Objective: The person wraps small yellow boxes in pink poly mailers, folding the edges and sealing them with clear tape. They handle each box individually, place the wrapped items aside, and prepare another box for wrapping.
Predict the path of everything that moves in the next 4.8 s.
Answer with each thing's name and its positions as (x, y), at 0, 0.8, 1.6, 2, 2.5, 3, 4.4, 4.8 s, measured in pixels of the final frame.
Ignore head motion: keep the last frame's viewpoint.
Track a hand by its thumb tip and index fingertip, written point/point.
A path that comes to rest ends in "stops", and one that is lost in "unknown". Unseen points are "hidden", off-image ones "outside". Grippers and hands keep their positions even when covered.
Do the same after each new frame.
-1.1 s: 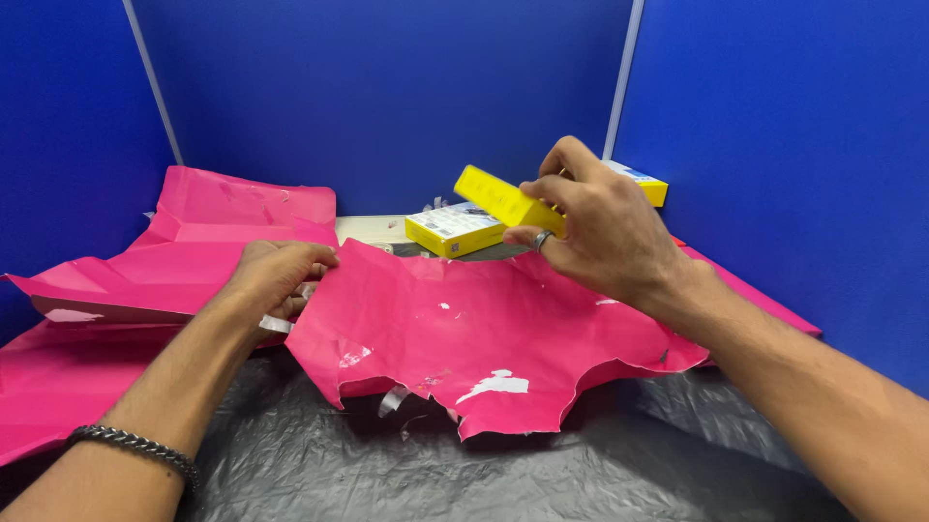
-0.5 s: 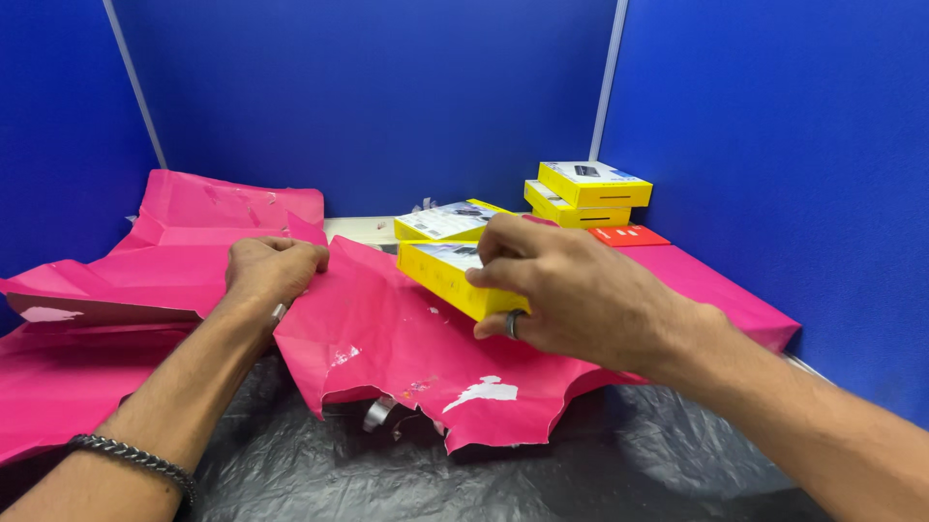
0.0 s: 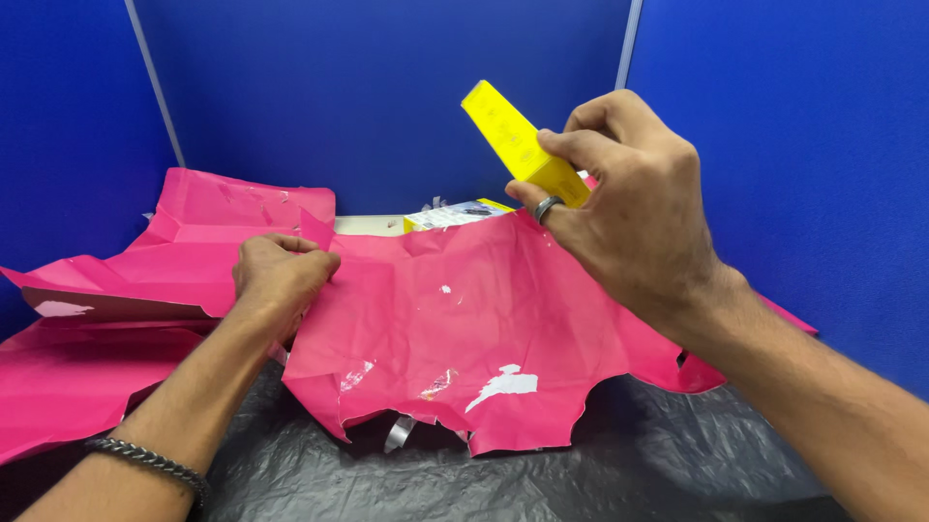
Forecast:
small yellow and white box: (525, 146) (599, 166) (474, 307) (482, 316) (477, 319) (470, 320) (484, 311) (492, 315)
torn pink wrapping sheet: (472, 326) (476, 327) (410, 342) (412, 348) (410, 347) (407, 345) (556, 365) (562, 365)
left hand: (332, 266)/(315, 258) (327, 273)/(314, 271) (329, 266)/(325, 272) (333, 255)/(326, 264) (342, 260)/(325, 248) (343, 261)/(328, 252) (442, 303)/(451, 250) (464, 315)/(424, 259)
right hand: (524, 189)/(548, 137) (624, 167)/(665, 140) (456, 393)/(450, 362) (513, 273)/(514, 264) (502, 364)/(505, 276) (472, 405)/(448, 301) (494, 336)/(498, 262) (490, 349)/(493, 269)

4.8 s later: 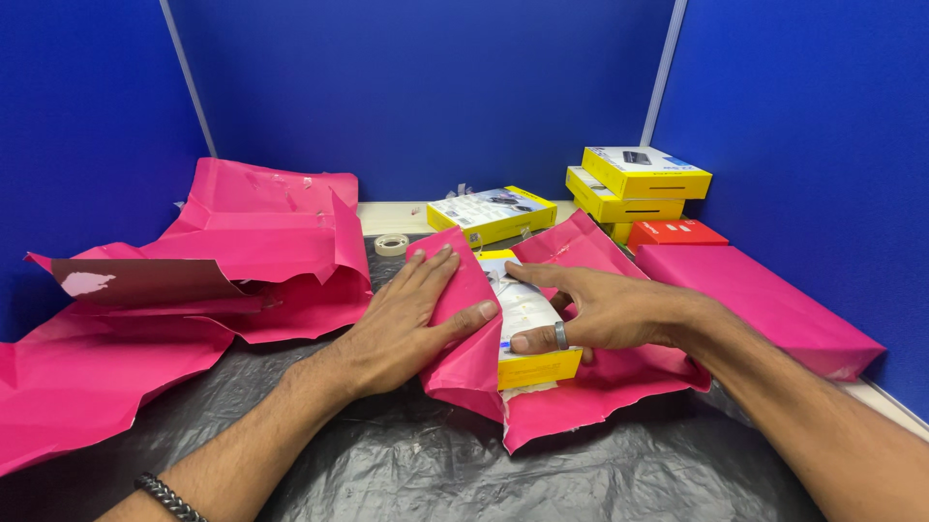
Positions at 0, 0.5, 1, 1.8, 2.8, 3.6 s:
small yellow and white box: (514, 315) (517, 313) (512, 312) (507, 314) (508, 304) (503, 298)
torn pink wrapping sheet: (588, 370) (590, 370) (597, 364) (591, 383) (576, 378) (562, 285)
left hand: (486, 315)/(443, 253) (515, 345)/(449, 275) (491, 371)/(441, 295) (430, 281)/(443, 291) (481, 320)/(478, 284) (451, 295)/(465, 283)
right hand: (513, 352)/(515, 265) (510, 351)/(512, 264) (508, 344)/(521, 267) (509, 344)/(527, 267) (507, 337)/(521, 343) (483, 389)/(486, 347)

